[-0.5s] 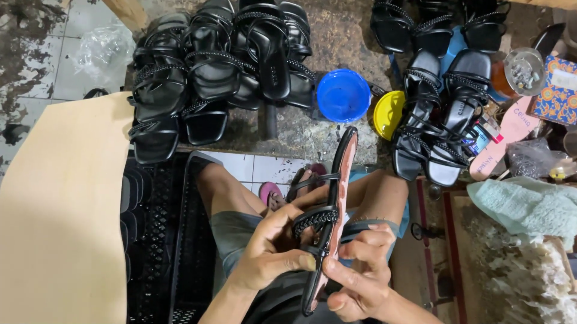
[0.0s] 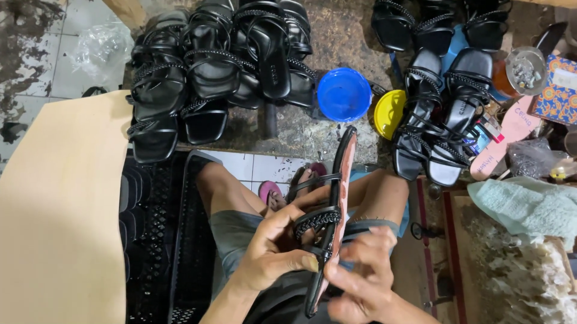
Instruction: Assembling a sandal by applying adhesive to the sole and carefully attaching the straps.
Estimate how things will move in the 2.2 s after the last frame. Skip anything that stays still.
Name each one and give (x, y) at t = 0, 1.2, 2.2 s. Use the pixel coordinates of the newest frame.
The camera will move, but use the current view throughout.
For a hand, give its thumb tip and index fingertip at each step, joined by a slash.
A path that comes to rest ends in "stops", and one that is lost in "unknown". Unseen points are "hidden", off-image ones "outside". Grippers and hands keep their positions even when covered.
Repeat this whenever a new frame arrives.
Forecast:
black strappy sandal with pink sole: (331, 221) (309, 209) (316, 207)
left hand: (316, 259)/(325, 224) (289, 226)/(296, 196) (308, 204)/(313, 176)
right hand: (341, 300)/(328, 266) (356, 144)/(362, 126) (323, 297)/(309, 256)

